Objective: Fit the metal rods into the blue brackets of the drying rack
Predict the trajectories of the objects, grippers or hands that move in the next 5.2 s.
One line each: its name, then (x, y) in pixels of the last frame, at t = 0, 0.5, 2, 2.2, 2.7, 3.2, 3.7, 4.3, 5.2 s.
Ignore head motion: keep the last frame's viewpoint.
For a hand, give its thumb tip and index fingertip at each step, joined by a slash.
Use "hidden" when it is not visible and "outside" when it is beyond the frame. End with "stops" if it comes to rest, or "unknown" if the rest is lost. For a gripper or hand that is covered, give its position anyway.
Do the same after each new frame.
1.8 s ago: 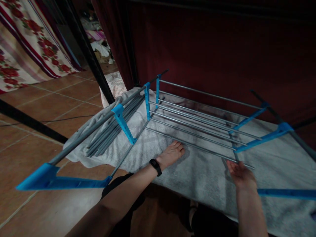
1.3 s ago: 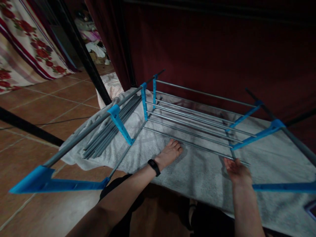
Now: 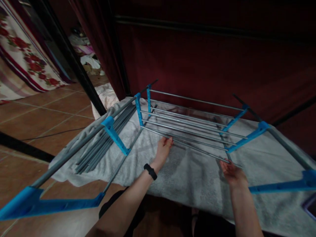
gray metal rod: (188, 145) (188, 145) (172, 140) (164, 137) (146, 124) (166, 79) (178, 139) (187, 151) (191, 155)
left hand: (172, 138)/(172, 141) (178, 142)/(176, 139) (180, 142)/(178, 140) (186, 144)/(184, 143) (192, 146)/(193, 143) (172, 133)/(170, 125) (160, 138)/(166, 137) (162, 148)/(168, 149) (169, 154)/(172, 153)
right hand: (228, 164)/(229, 160) (229, 164)/(230, 160) (219, 159)/(221, 157) (215, 158)/(217, 156) (199, 154)/(201, 153) (205, 152)/(203, 151) (210, 153)/(211, 150) (223, 159)/(224, 158) (227, 164)/(227, 161)

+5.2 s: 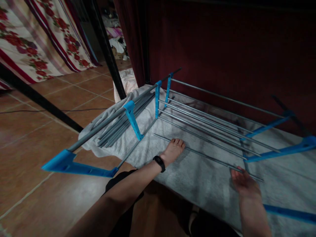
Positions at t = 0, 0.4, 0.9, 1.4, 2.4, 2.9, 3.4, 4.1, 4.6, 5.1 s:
gray metal rod: (202, 154) (206, 156) (205, 154) (207, 154) (205, 148) (201, 147) (197, 147) (196, 149) (204, 152) (201, 152)
left hand: (180, 148)/(183, 147) (179, 148)/(182, 146) (179, 147)/(182, 145) (177, 146)/(181, 145) (165, 130)/(164, 125) (163, 128)/(162, 127) (173, 136)/(171, 135) (177, 142)/(175, 141) (184, 148)/(187, 150) (179, 147)/(184, 146)
right hand: (242, 172)/(243, 169) (247, 171)/(250, 171) (237, 165)/(239, 163) (240, 166)/(241, 164) (237, 164)/(242, 163) (231, 161)/(234, 160) (231, 163)/(234, 160) (224, 162)/(227, 160) (229, 163)/(231, 162) (229, 163)/(231, 161)

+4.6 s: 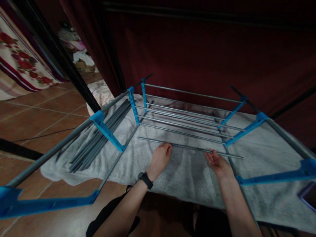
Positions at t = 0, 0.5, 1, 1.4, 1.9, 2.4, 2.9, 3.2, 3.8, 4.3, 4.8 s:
gray metal rod: (189, 147) (187, 149) (188, 148) (191, 148) (189, 151) (190, 152) (190, 151) (190, 151) (190, 151) (188, 149) (181, 146)
left hand: (170, 149)/(172, 150) (165, 150)/(170, 147) (168, 149)/(173, 146) (171, 149)/(175, 146) (169, 151)/(174, 149) (169, 152)/(172, 151) (169, 152)/(173, 150) (169, 152)/(173, 150) (169, 151)/(173, 149) (167, 148)/(173, 146) (165, 145)/(170, 143)
right hand: (213, 152)/(214, 151) (213, 152)/(214, 150) (218, 152)/(218, 149) (220, 152)/(220, 150) (219, 156)/(220, 152) (224, 157)/(225, 154) (224, 155)/(224, 153) (224, 154)/(224, 152) (225, 153)/(226, 153) (225, 154)/(227, 153) (226, 153)/(228, 151)

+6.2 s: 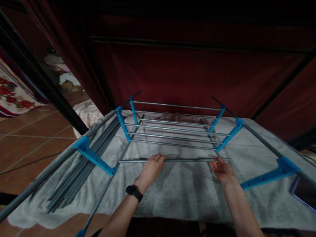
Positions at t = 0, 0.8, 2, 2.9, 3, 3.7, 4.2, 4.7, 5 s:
gray metal rod: (175, 161) (173, 161) (168, 160) (169, 160) (169, 160) (175, 160) (182, 159) (181, 158) (186, 159)
left hand: (162, 163)/(165, 161) (163, 162)/(165, 160) (160, 161)/(161, 159) (161, 161)/(163, 158) (161, 161)/(163, 159) (165, 163)/(166, 161) (155, 160)/(159, 160) (154, 162)/(160, 161) (154, 162)/(159, 161)
right hand: (217, 159)/(218, 158) (214, 159)/(216, 157) (222, 159)/(224, 157) (224, 162)/(225, 158) (225, 162)/(225, 159) (222, 161)/(223, 158) (220, 163)/(220, 157) (210, 159)/(210, 156) (213, 158)/(214, 157)

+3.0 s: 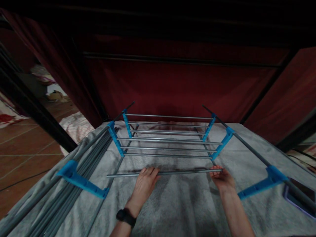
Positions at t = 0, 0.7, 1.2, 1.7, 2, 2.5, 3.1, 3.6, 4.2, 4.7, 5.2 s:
gray metal rod: (166, 173) (172, 173) (179, 172) (178, 171) (183, 171) (180, 171) (170, 167) (164, 170) (163, 170) (165, 170) (172, 172)
left hand: (157, 176)/(159, 174) (162, 177)/(162, 175) (151, 175)/(156, 175) (150, 178)/(156, 175) (150, 178)/(156, 175) (150, 177)/(156, 173) (149, 170)/(152, 170) (153, 172)/(156, 170) (155, 172)/(156, 171) (156, 173)/(157, 172) (156, 177)/(158, 175)
right hand: (221, 171)/(221, 168) (219, 170)/(219, 167) (217, 172)/(216, 166) (207, 169)/(207, 166) (209, 167)/(211, 167) (204, 170)/(206, 166) (201, 166)/(204, 166) (194, 168)/(198, 167) (200, 166)/(202, 167) (199, 166)/(203, 167) (202, 168)/(203, 168)

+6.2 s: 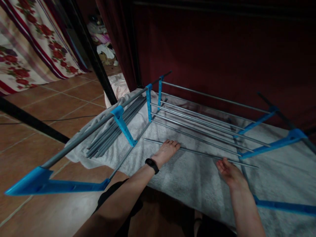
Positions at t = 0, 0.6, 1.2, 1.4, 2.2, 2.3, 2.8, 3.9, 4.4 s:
gray metal rod: (197, 152) (196, 153) (186, 147) (189, 149) (196, 153) (196, 153) (198, 155) (199, 151) (192, 145)
left hand: (173, 149)/(179, 148) (173, 148)/(179, 148) (175, 146)/(181, 145) (174, 147)/(181, 146) (175, 150)/(180, 150) (175, 150)/(181, 150) (176, 151)/(182, 150) (159, 137)/(162, 136) (154, 132)/(149, 126)
right hand: (222, 160)/(226, 160) (222, 161)/(225, 160) (224, 158)/(226, 158) (227, 160)/(229, 159) (228, 163)/(231, 161) (228, 164)/(231, 162) (236, 167)/(239, 163) (240, 167)/(243, 166) (235, 162)/(239, 162)

